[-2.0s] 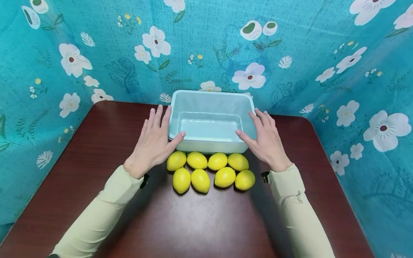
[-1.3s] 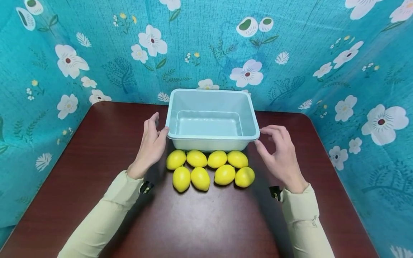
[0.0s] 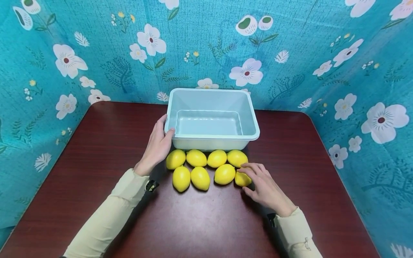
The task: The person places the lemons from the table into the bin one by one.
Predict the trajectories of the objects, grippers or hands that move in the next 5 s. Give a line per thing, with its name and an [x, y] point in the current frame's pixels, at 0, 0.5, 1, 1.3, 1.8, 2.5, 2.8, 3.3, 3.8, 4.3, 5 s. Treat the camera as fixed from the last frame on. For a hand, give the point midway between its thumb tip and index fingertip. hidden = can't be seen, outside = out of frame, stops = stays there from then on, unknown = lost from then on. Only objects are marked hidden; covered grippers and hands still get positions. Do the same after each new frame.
yellow lemon: [244, 178] [245, 180] [249, 183] [249, 183] [248, 183] [247, 182] [248, 181] [250, 177] [248, 169] [246, 162] [245, 152]
left hand: [173, 120] [176, 121] [180, 124] [181, 124] unknown
right hand: [245, 181] [245, 184] [248, 185] [250, 184] [248, 184] [247, 183] [248, 181] [249, 177] [247, 169] [245, 162] [246, 151]

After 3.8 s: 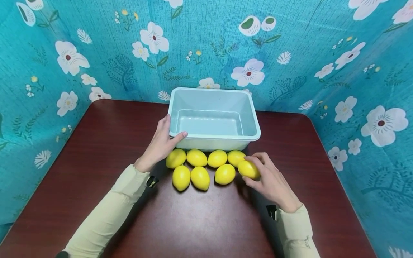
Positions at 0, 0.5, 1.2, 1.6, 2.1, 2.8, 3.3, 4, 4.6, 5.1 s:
yellow lemon: [248, 169] [245, 162] [243, 152] [248, 145] [249, 142] [252, 137] [248, 133] [244, 128] [244, 126] [241, 126]
right hand: [247, 169] [245, 162] [246, 151] [251, 144] [251, 140] [254, 134] [250, 130] [249, 127] [247, 126] [245, 127]

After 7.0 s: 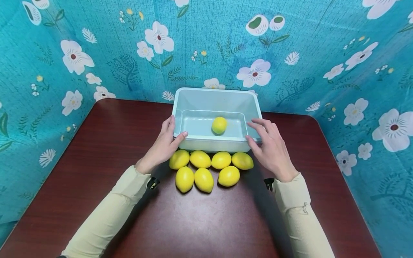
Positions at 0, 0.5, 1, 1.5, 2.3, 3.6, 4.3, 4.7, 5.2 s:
yellow lemon: [229, 176] [229, 176] [229, 176] [229, 176] [229, 180] [230, 188] stops
right hand: [251, 131] [258, 137] [253, 153] [231, 176] [229, 186] [234, 190] stops

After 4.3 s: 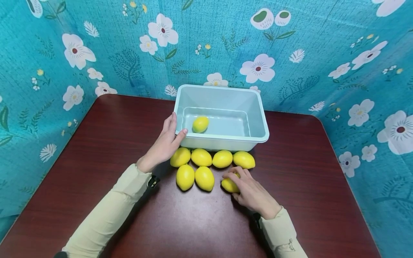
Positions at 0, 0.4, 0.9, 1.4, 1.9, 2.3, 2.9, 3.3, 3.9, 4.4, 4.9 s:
yellow lemon: [231, 184] [231, 183] [231, 183] [231, 182] [231, 181] [232, 179] [231, 177] [230, 173] [231, 167] [232, 163] [237, 158]
right hand: [233, 186] [233, 185] [232, 185] [231, 185] [231, 183] [230, 180] [229, 177] [228, 174] [228, 168] [232, 163] [237, 158]

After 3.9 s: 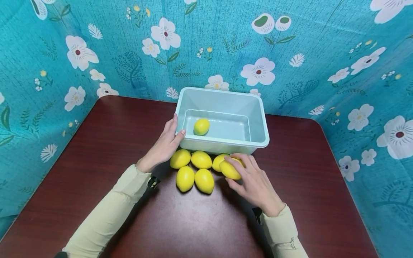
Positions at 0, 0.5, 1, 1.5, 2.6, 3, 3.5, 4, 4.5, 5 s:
yellow lemon: [232, 168] [233, 164] [238, 159] [241, 155] [251, 145] [256, 140] [253, 134] [252, 131] [251, 130] [248, 129]
right hand: [229, 169] [232, 164] [238, 160] [241, 157] [251, 147] [255, 140] [255, 135] [255, 132] [253, 132] [250, 131]

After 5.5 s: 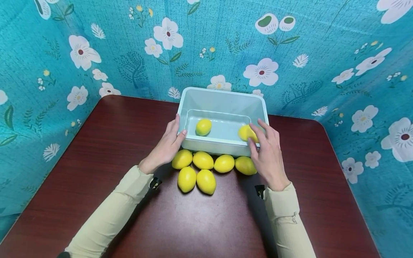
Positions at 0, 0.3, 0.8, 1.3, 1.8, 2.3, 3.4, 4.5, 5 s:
right hand: [254, 132] [255, 134] [258, 136] [263, 140] [267, 148] [262, 158] [247, 167] [247, 172] [246, 175]

